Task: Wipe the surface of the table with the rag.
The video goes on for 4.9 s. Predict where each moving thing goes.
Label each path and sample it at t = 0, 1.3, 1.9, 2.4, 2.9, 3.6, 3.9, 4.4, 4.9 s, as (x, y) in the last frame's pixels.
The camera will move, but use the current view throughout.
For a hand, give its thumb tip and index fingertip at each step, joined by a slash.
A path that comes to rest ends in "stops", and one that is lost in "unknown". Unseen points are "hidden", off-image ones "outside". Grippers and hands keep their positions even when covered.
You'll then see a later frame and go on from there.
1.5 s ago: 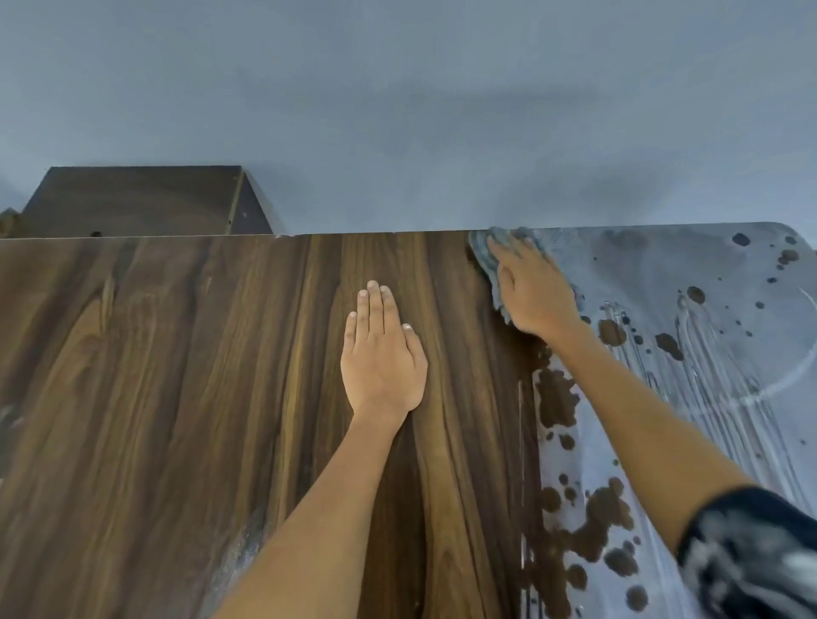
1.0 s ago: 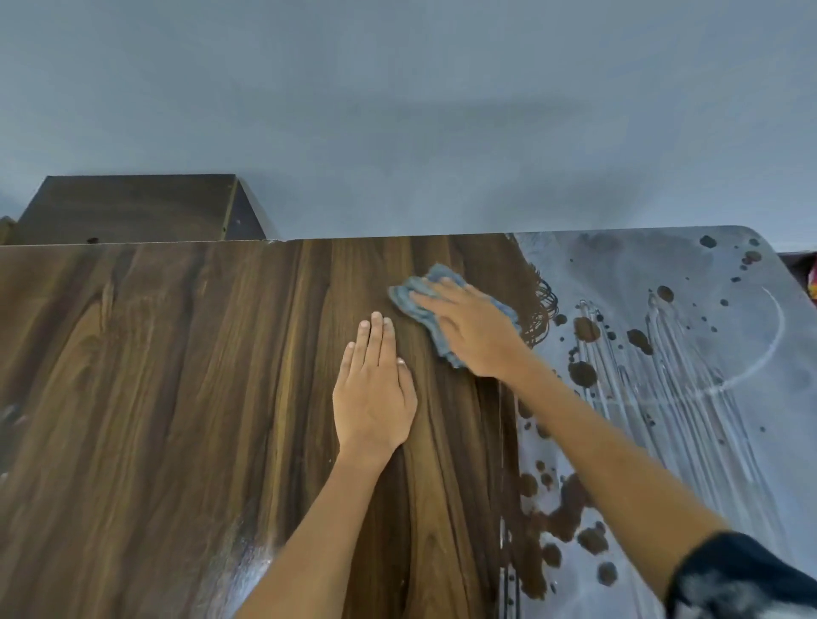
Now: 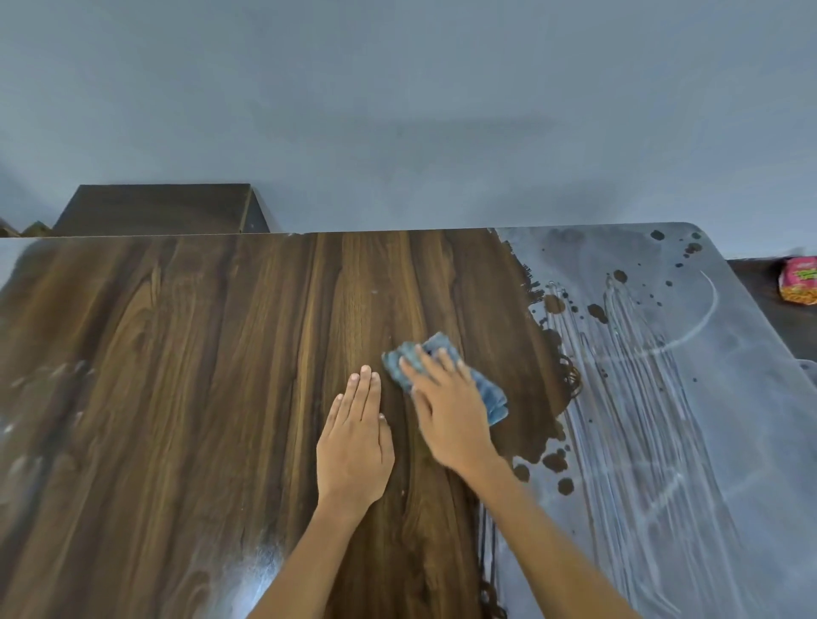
blue-grey rag: (443, 380) (423, 454) (446, 510) (510, 582) outside outside outside outside outside
left hand: (378, 414)/(368, 382) (328, 494)/(344, 458) (322, 542)/(333, 499) outside/(319, 554) outside outside outside outside outside
right hand: (415, 382)/(401, 358) (387, 446)/(375, 411) (413, 496)/(400, 453) (486, 564)/(473, 513) outside outside outside outside outside

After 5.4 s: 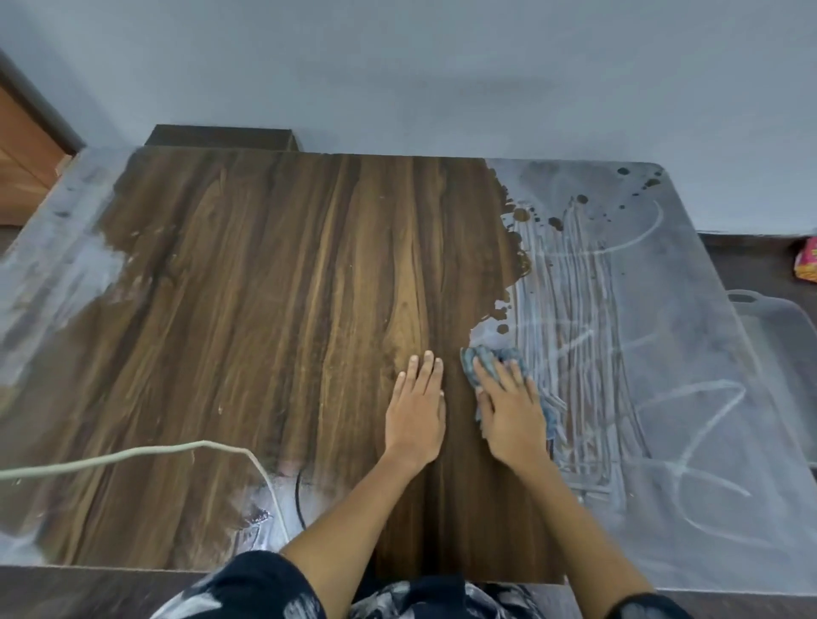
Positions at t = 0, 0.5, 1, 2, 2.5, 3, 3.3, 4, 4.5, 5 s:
blue-grey rag: (509, 389) (500, 303) (523, 244) (527, 186) (532, 177) (524, 192) (491, 206) (529, 278) (522, 326) (520, 345)
left hand: (441, 383)/(435, 351) (440, 329)/(433, 302) (445, 254)/(438, 231) (448, 218)/(444, 197) (452, 215)/(448, 194) (452, 215)/(449, 196) (448, 216)/(445, 197) (455, 241)/(442, 223) (454, 283)/(439, 264) (457, 312)/(440, 287)
right hand: (482, 384)/(477, 357) (476, 302)/(472, 279) (501, 239)/(500, 223) (513, 181)/(512, 165) (517, 172)/(518, 160) (511, 187)/(507, 170) (478, 214)/(465, 195) (518, 286)/(504, 262) (513, 347)/(492, 310) (506, 349)/(490, 322)

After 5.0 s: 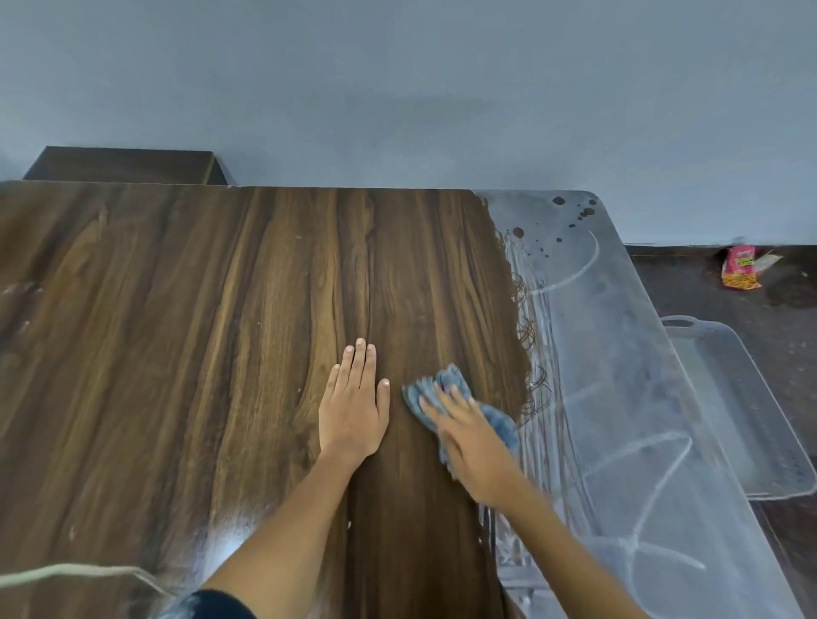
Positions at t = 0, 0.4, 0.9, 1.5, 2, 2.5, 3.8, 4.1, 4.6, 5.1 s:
blue-grey rag: (457, 416) (496, 389) (547, 429) (539, 465) (508, 524) (475, 565) outside outside outside (570, 488)
left hand: (384, 379)/(367, 344) (380, 405)/(362, 369) (382, 438)/(361, 397) (385, 490)/(357, 445) (389, 503)/(359, 456) (390, 530)/(363, 473) outside/(361, 594) outside/(359, 600) (403, 605)/(382, 546) (478, 484)/(458, 440)
right hand: (441, 422)/(421, 389) (475, 382)/(467, 344) (528, 423)/(512, 388) (520, 467)/(494, 437) (517, 538)/(467, 522) (477, 584)/(426, 561) outside outside outside (560, 486)/(532, 457)

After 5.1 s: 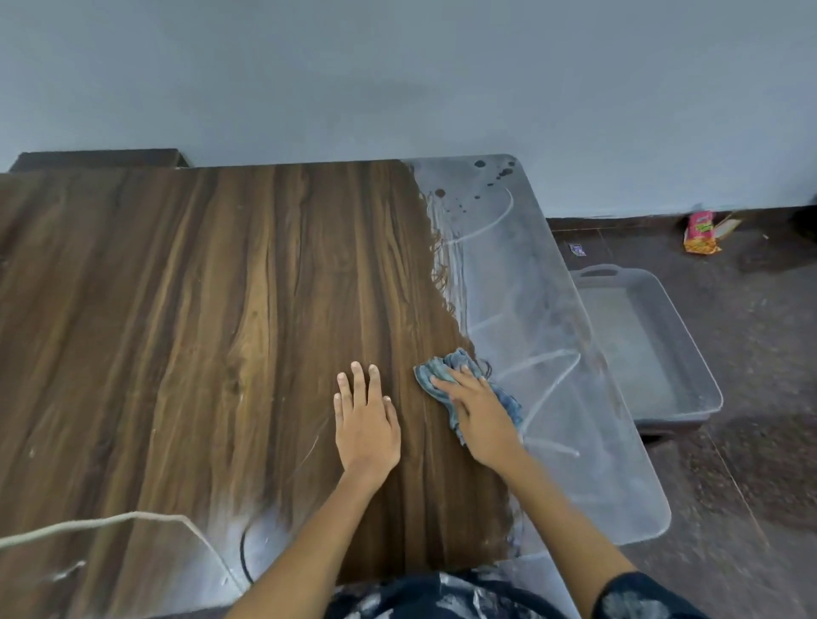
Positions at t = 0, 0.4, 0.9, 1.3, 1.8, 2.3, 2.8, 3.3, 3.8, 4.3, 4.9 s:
blue-grey rag: (465, 392) (452, 285) (433, 205) (415, 170) (431, 167) (431, 172) (441, 186) (451, 213) (469, 250) (475, 278) (468, 318)
left hand: (382, 391)/(366, 358) (410, 302)/(386, 277) (403, 217)/(377, 196) (403, 210)/(379, 190) (399, 208)/(377, 191) (393, 208)/(374, 194) (381, 216)/(372, 198) (379, 239)/(375, 219) (378, 278)/(376, 256) (381, 311)/(374, 296) (381, 353)/(373, 334)
right hand: (456, 391)/(433, 370) (442, 281)/(424, 267) (423, 199)/(411, 188) (405, 166)/(395, 154) (416, 173)/(407, 149) (416, 176)/(405, 151) (430, 194)/(414, 170) (439, 221)/(426, 195) (460, 257)/(444, 233) (467, 286)/(449, 265) (459, 321)/(441, 307)

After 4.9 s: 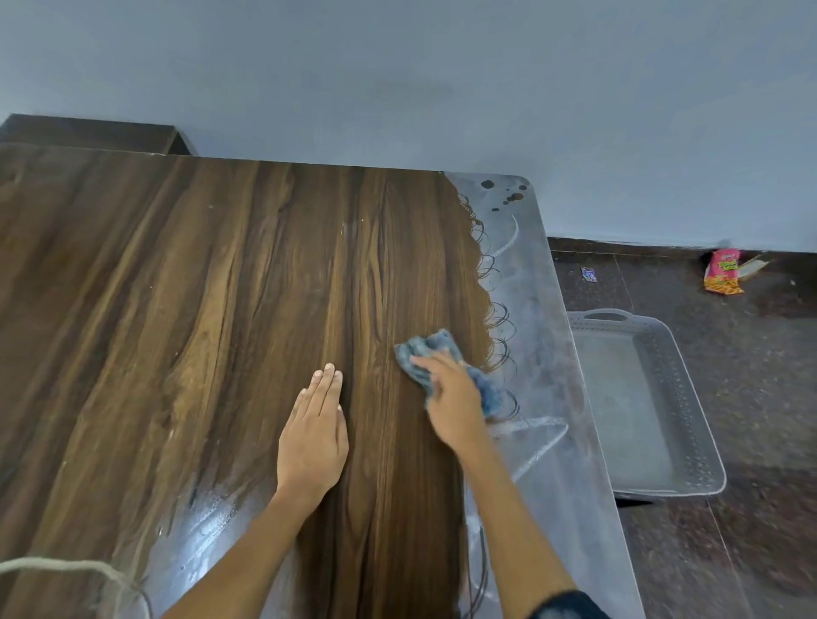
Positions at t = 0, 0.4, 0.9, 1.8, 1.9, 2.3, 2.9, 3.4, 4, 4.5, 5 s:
blue-grey rag: (446, 371) (472, 421) (444, 488) (470, 463) (442, 496) (501, 567) outside (536, 523) (505, 350) (490, 247) (481, 222)
left hand: (337, 405)/(335, 376) (334, 422)/(330, 393) (331, 443)/(324, 411) (317, 496)/(312, 456) (313, 508)/(310, 468) (294, 561)/(295, 513) (332, 562)/(322, 507) (434, 467)/(416, 420) (462, 373)/(436, 332) (435, 257)/(423, 230) (439, 219)/(432, 195)
right hand: (434, 375)/(416, 354) (466, 437)/(438, 413) (446, 507)/(407, 485) (455, 471)/(435, 450) (428, 507)/(404, 487) (492, 582)/(472, 563) outside (527, 526)/(499, 510) (496, 360)/(474, 345) (483, 246)/(465, 241) (468, 224)/(451, 217)

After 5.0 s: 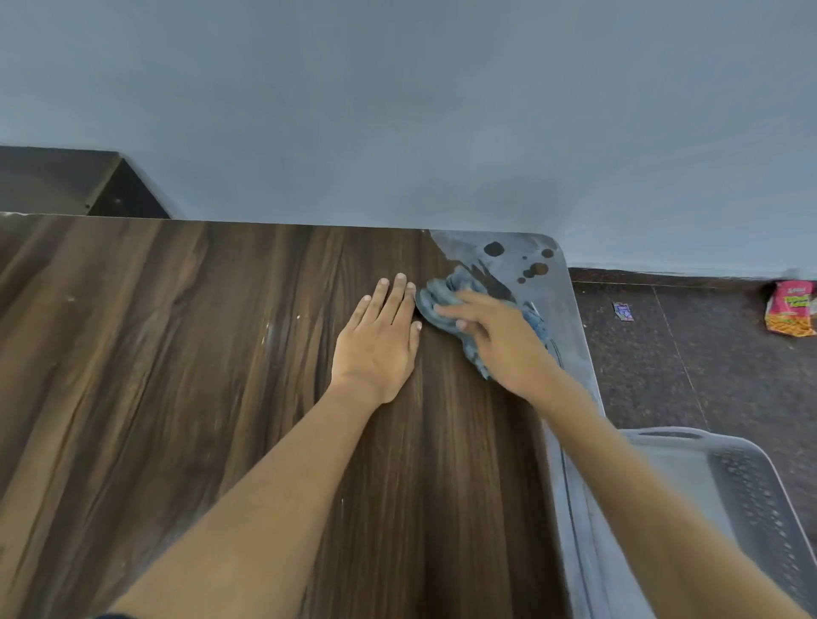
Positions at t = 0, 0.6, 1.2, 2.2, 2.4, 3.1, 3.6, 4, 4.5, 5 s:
blue-grey rag: (483, 318) (504, 268) (484, 249) (546, 280) (480, 279) (529, 401) (507, 527) (488, 519) (516, 579) outside
left hand: (415, 315)/(406, 274) (402, 313)/(390, 263) (405, 313)/(406, 270) (400, 314)/(406, 283) (401, 314)/(405, 280) (392, 322)/(395, 289) (381, 431)/(383, 388) (380, 532)/(377, 473) outside/(369, 599) outside
right hand: (462, 321)/(436, 308) (501, 272)/(470, 245) (463, 263)/(446, 218) (528, 284)/(512, 239) (465, 295)/(431, 255) (523, 427)/(490, 373) (478, 549)/(435, 509) (471, 520)/(418, 484) (496, 599)/(450, 542) outside

